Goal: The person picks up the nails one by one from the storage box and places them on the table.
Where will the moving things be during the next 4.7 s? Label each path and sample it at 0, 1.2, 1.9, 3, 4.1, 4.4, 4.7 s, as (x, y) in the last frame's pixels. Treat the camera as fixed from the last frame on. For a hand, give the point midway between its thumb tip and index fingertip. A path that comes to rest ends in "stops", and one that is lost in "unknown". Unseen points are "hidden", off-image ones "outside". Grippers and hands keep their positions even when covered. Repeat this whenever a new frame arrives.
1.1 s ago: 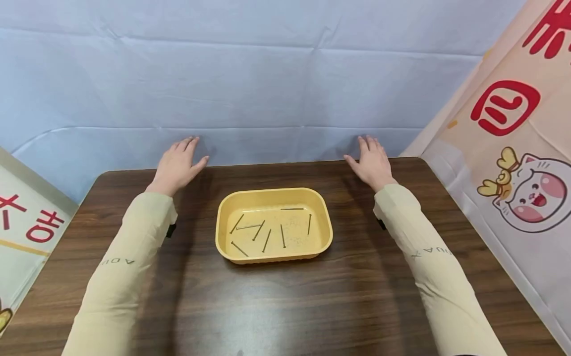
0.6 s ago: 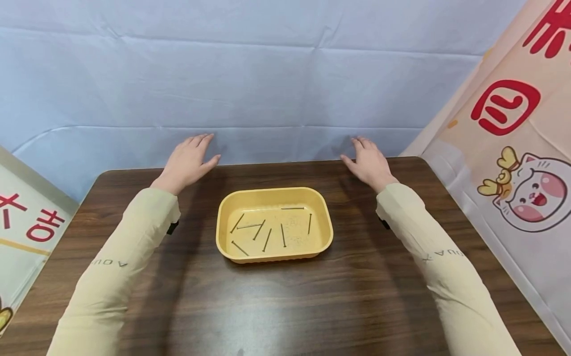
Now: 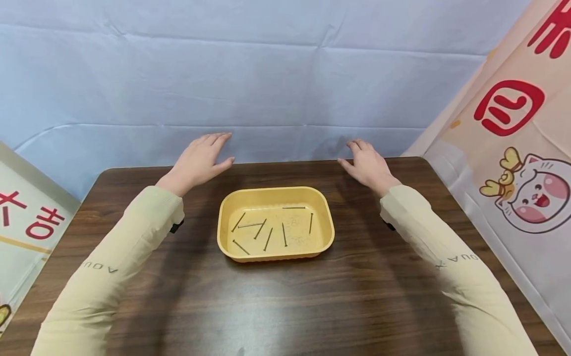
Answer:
left hand: (239, 147) (253, 158) (262, 163) (272, 167) (283, 163) (286, 162) (288, 162)
right hand: (350, 152) (336, 164) (330, 171) (327, 183) (325, 190) (325, 191) (325, 195)

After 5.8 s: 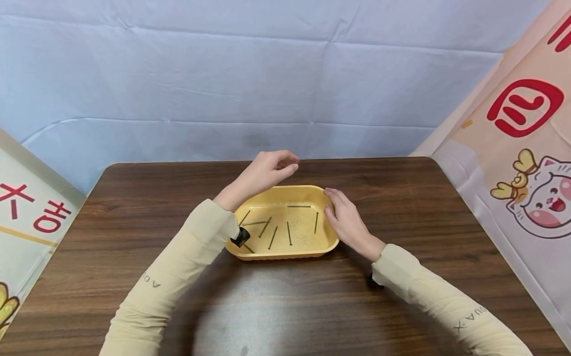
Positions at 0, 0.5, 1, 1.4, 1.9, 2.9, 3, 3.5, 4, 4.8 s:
left hand: (306, 165) (311, 172) (316, 175) (317, 177) (316, 178) (318, 188) (319, 189) (321, 195) (323, 198) (323, 207)

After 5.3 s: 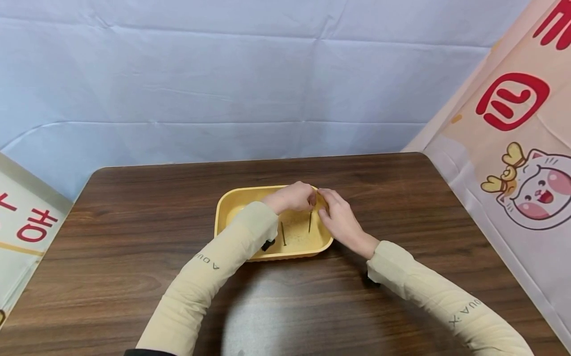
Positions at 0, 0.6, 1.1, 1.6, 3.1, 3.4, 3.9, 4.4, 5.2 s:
dark metal nail: (310, 222) (310, 222) (310, 222) (310, 222) (306, 229) (308, 228) (310, 215) (311, 210) (309, 204)
left hand: (319, 206) (320, 209) (318, 214) (317, 217) (306, 221) (306, 221) (306, 216) (308, 213) (311, 206)

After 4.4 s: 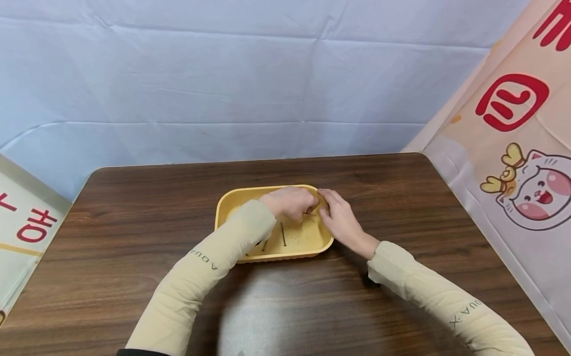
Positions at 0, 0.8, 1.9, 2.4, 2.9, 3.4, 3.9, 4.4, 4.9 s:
dark metal nail: (310, 211) (309, 204) (303, 191) (299, 186) (296, 181) (293, 176) (290, 174) (283, 172) (275, 168)
left hand: (308, 213) (311, 206) (306, 193) (304, 189) (303, 185) (300, 181) (294, 178) (286, 176) (279, 172)

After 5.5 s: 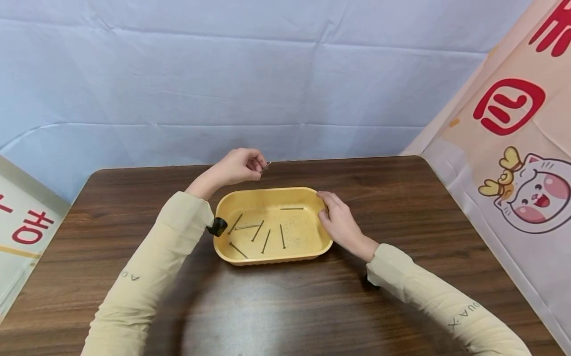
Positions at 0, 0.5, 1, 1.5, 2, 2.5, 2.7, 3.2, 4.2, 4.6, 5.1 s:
dark metal nail: (265, 167) (257, 167) (250, 167) (242, 169) (232, 171) (223, 175) (218, 177) (210, 184) (201, 191) (198, 193) (196, 197)
left hand: (269, 172) (260, 172) (255, 173) (248, 173) (238, 175) (229, 178) (226, 179) (218, 184) (208, 192) (205, 192) (203, 198)

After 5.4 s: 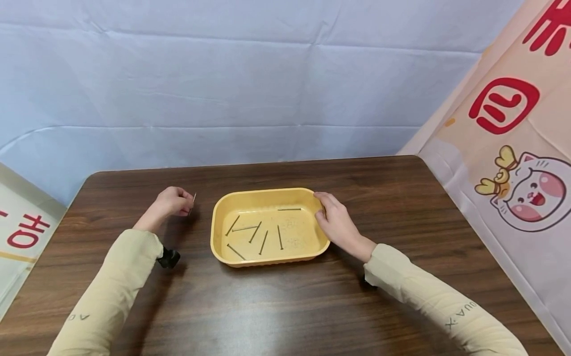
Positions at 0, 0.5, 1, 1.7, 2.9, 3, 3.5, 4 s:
dark metal nail: (193, 203) (190, 207) (191, 210) stops
left hand: (199, 204) (196, 209) (196, 211) (195, 208) (205, 197) (206, 197) (212, 193) (217, 189)

